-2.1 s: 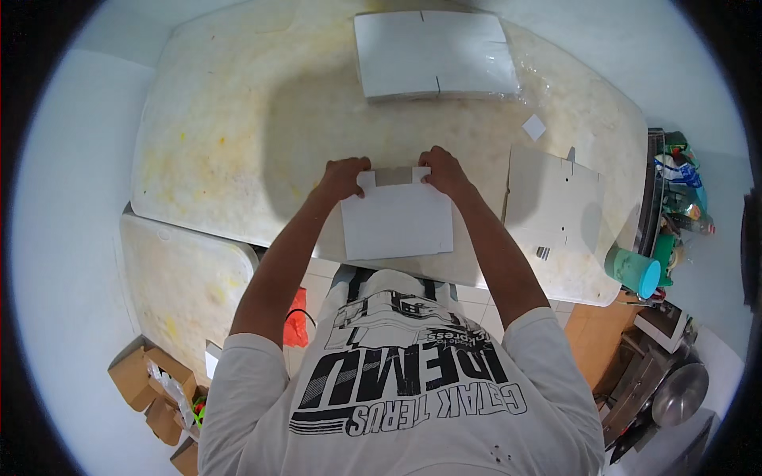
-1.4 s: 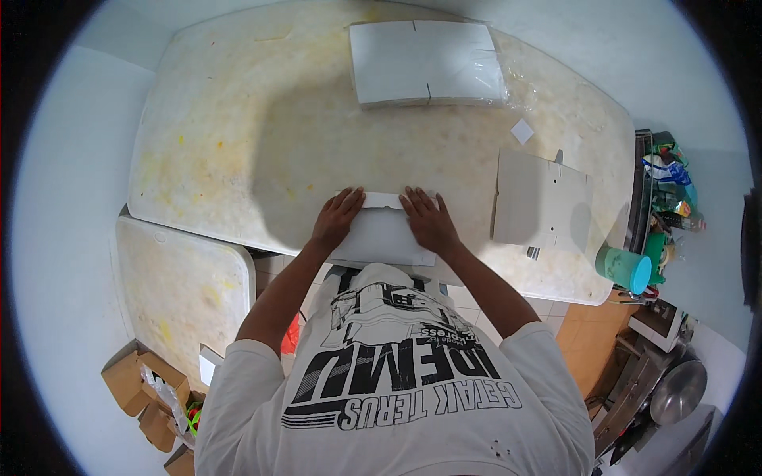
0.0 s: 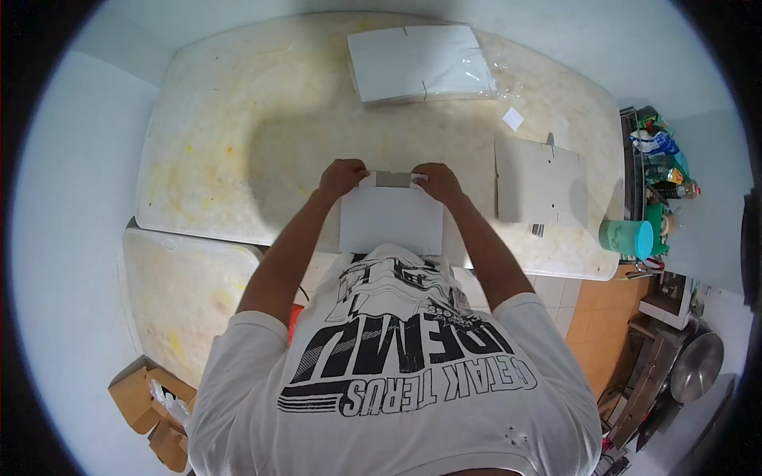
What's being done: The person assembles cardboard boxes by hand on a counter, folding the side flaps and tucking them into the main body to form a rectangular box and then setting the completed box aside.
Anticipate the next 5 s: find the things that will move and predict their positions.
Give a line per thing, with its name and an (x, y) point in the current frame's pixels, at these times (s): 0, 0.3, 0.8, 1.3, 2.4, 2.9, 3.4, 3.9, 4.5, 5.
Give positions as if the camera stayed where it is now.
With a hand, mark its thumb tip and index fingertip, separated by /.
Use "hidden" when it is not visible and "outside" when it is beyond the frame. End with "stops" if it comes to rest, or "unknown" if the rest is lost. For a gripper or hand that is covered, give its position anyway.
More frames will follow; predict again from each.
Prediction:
white and grey cardboard box blank: (392, 217) (390, 213) (386, 217) (419, 200) (403, 195) (409, 196) (411, 194) (412, 194) (414, 188) (410, 194)
left hand: (365, 176)/(359, 169) (354, 174)/(340, 169) (345, 257)/(338, 240) (380, 217)/(371, 195) (394, 174)/(389, 152) (401, 172)/(395, 144) (364, 185)/(348, 170) (374, 195)/(353, 183) (396, 208)/(391, 182) (379, 186)/(362, 175)
right hand: (412, 185)/(413, 169) (425, 182)/(439, 173) (434, 266)/(423, 247) (445, 246)/(459, 213) (414, 182)/(430, 160) (418, 167)/(432, 146) (453, 187)/(474, 172) (442, 200)/(464, 185) (425, 213)/(441, 191) (433, 153)/(445, 118)

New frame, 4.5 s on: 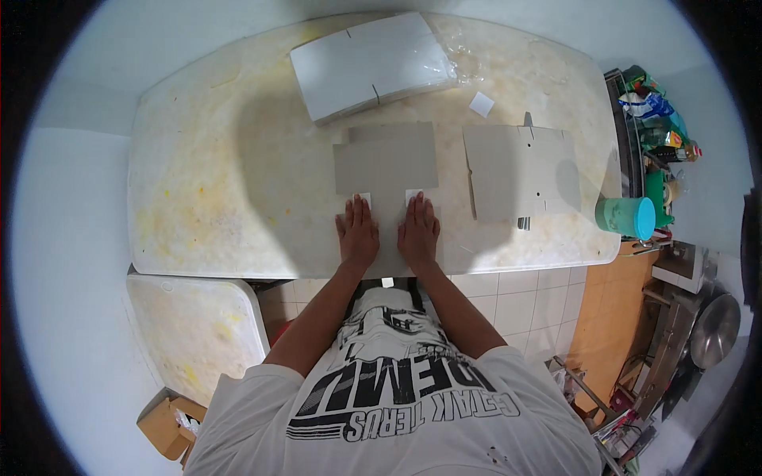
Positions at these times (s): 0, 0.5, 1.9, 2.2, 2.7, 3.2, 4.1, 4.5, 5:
white and grey cardboard box blank: (387, 196) (384, 204) (384, 209) (385, 219) (385, 221) (379, 217) (385, 206) (396, 196) (381, 212)
left hand: (373, 220)/(362, 195) (350, 201)/(332, 192) (364, 201)/(364, 185) (316, 200)/(309, 180) (371, 201)/(374, 176) (263, 239)/(257, 229) (403, 225)/(391, 182) (403, 227)/(395, 184) (365, 252)/(365, 223)
right hand: (402, 220)/(415, 195) (402, 156)/(409, 117) (406, 247)/(391, 227) (394, 270)/(385, 244) (387, 231)/(400, 196) (400, 254)/(388, 237) (433, 171)/(427, 154) (449, 157)/(444, 139) (367, 250)/(361, 220)

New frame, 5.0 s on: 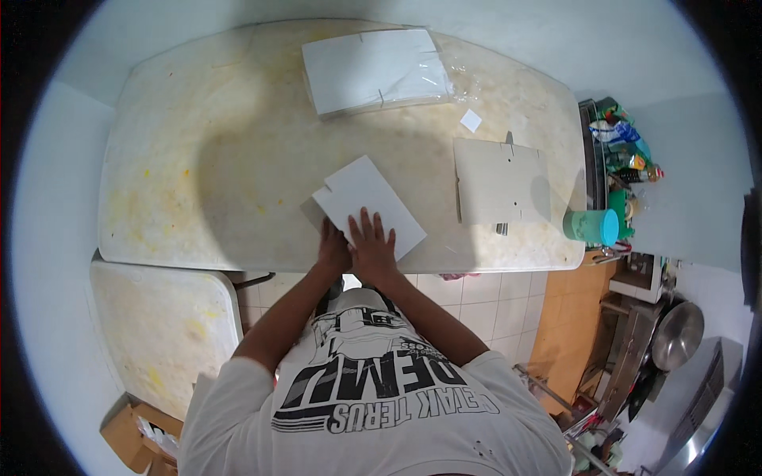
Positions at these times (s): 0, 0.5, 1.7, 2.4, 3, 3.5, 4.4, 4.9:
white and grey cardboard box blank: (369, 211) (374, 212) (371, 203) (375, 200) (392, 203) (407, 225) (404, 232) (407, 237)
left hand: (348, 250)/(349, 222) (360, 204)/(367, 185) (303, 176)/(293, 170) (328, 196)/(326, 190) (333, 162)/(327, 144) (351, 175)/(352, 169) (350, 212)/(357, 186) (360, 226)/(360, 192)
right hand: (356, 246)/(351, 216) (359, 250)/(356, 223) (355, 236)/(371, 201) (351, 216)/(352, 178) (452, 186)/(467, 163) (388, 184)/(384, 166) (381, 216)/(372, 192) (378, 234)/(373, 201)

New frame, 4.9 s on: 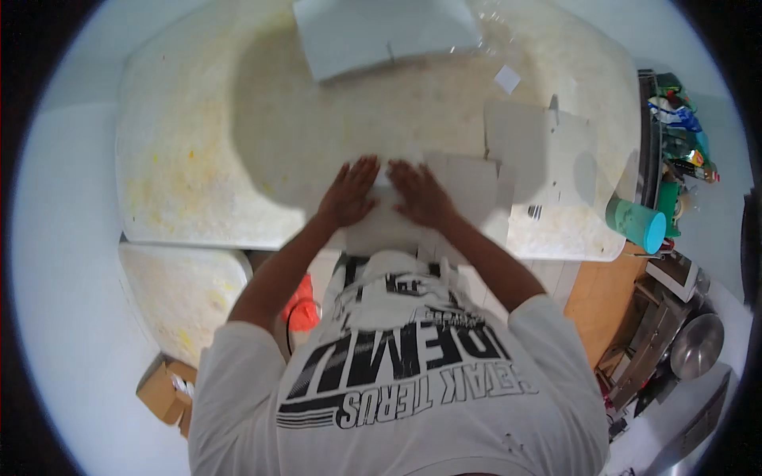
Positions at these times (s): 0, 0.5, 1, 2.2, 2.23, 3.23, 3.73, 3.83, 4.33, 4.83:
white and grey cardboard box blank: (429, 212) (425, 190) (425, 207) (422, 194) (422, 192) (421, 185) (423, 192) (426, 191) (441, 196) (448, 191)
left hand: (377, 197)/(377, 161) (355, 213)/(344, 185) (353, 254)/(366, 241) (360, 209)/(349, 180) (355, 208)/(344, 181) (363, 211)/(329, 187) (370, 221)/(338, 209) (371, 221)/(339, 211) (364, 219)/(360, 197) (398, 212)/(386, 186)
right hand: (397, 206)/(392, 171) (395, 224)/(386, 190) (398, 253)/(389, 236) (375, 215)/(373, 187) (379, 214)/(376, 185) (369, 169)/(361, 137) (362, 163)/(344, 131) (365, 165)/(342, 141) (383, 146)/(378, 146) (404, 195)/(383, 171)

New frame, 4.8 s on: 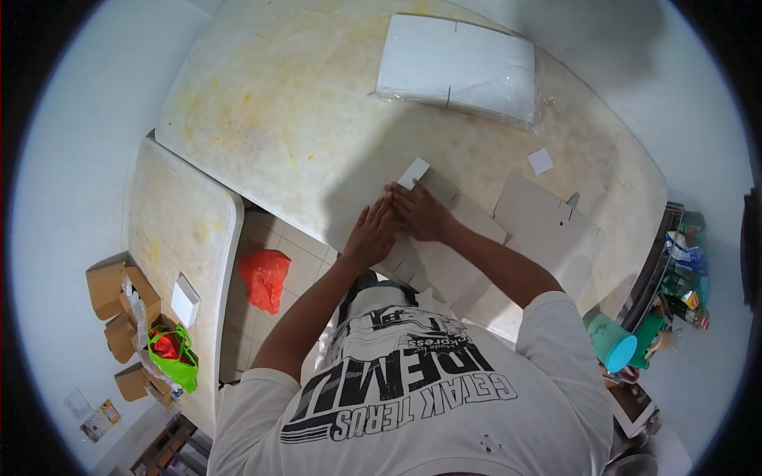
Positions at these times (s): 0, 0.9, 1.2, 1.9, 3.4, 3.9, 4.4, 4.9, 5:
white and grey cardboard box blank: (443, 236) (409, 202) (395, 212) (377, 226) (394, 242) (387, 241) (390, 244) stops
left hand: (391, 234)/(391, 206) (350, 155)/(347, 145) (364, 135)/(356, 122) (366, 160)/(366, 144) (374, 175)/(374, 180) (371, 177)/(372, 183) stops
right hand: (403, 222)/(395, 192) (435, 190)/(452, 161) (433, 211)/(452, 199) (388, 146)/(390, 138) (380, 181)/(388, 160) (381, 183)/(386, 165) (376, 186)/(382, 168) (376, 183)/(384, 162) (378, 183)/(386, 161)

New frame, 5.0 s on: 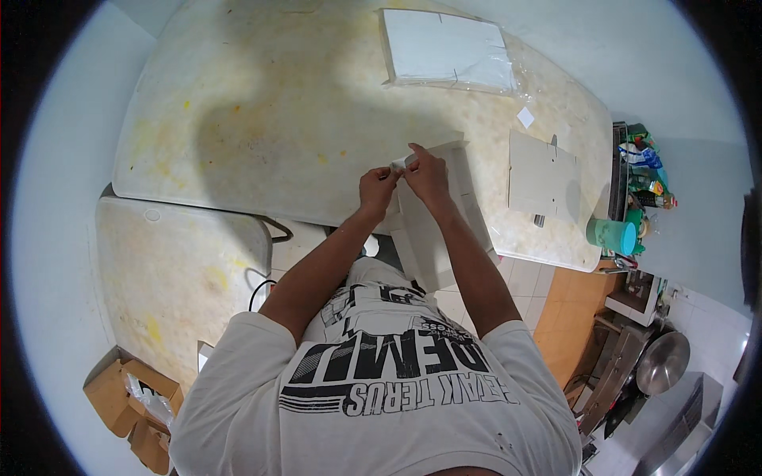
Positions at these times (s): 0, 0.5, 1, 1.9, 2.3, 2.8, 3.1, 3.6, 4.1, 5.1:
white and grey cardboard box blank: (438, 217) (440, 220) (443, 216) (439, 196) (448, 194) (436, 165) (420, 144) (413, 164) (387, 165) (377, 160)
left hand: (399, 166)/(396, 171) (400, 170)/(398, 177) (395, 169)/(396, 172) (373, 161)/(370, 161) (373, 170)/(375, 173) (381, 210)/(385, 202) (393, 205)/(392, 202) (380, 227)/(391, 221) (402, 231)/(393, 223) (392, 218)/(381, 225)
right hand: (406, 165)/(409, 143) (409, 172)/(411, 148) (405, 169)/(406, 145) (378, 181)/(384, 168) (397, 184)/(395, 178) (410, 206)/(405, 205) (415, 202)/(416, 204) (410, 221)/(423, 210) (410, 223)/(422, 200) (409, 227)/(413, 213)

